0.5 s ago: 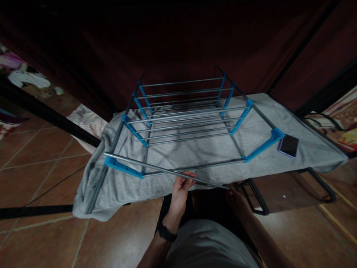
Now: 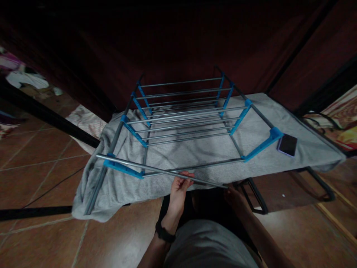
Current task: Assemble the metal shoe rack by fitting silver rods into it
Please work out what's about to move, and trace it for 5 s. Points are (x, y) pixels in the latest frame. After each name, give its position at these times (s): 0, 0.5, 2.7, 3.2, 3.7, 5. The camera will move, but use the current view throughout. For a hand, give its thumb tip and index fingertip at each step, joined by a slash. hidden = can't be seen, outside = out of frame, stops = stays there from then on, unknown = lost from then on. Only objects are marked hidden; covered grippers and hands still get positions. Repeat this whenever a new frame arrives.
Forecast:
silver metal rod: (165, 171) (155, 169) (126, 139) (197, 93) (232, 99) (268, 153)
left hand: (190, 178)/(188, 175) (191, 179)/(189, 175) (193, 181)/(191, 177) (196, 186)/(200, 181) (198, 189)/(202, 184) (193, 193)/(199, 186)

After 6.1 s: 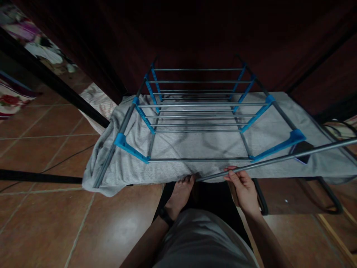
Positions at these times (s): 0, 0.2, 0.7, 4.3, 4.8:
silver metal rod: (271, 162) (269, 162) (269, 164) (191, 167) (190, 166)
right hand: (231, 172)/(229, 170) (234, 171)/(233, 168) (240, 170)/(239, 168) (250, 158)/(249, 161) (251, 156)/(249, 160)

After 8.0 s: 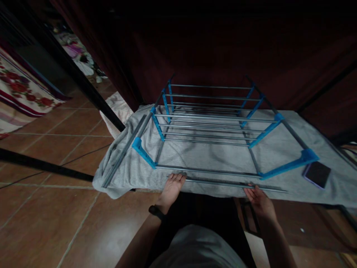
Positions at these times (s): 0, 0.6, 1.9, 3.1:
silver metal rod: (226, 184) (226, 183) (201, 180) (197, 177)
left hand: (179, 182)/(187, 179) (182, 184)/(192, 180) (162, 179)/(163, 177) (161, 174)/(161, 173)

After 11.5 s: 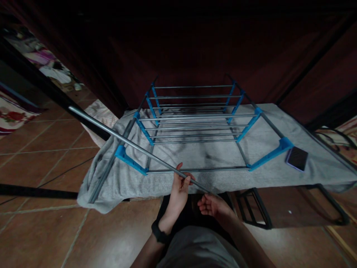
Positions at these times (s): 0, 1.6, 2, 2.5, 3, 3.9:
silver metal rod: (146, 153) (244, 101) (213, 163) (190, 179) (189, 182) (192, 179)
left hand: (189, 176)/(183, 165) (187, 179)/(190, 176) (178, 183)/(182, 178) (169, 187)/(175, 183) (170, 189)/(177, 184) (174, 186)/(181, 181)

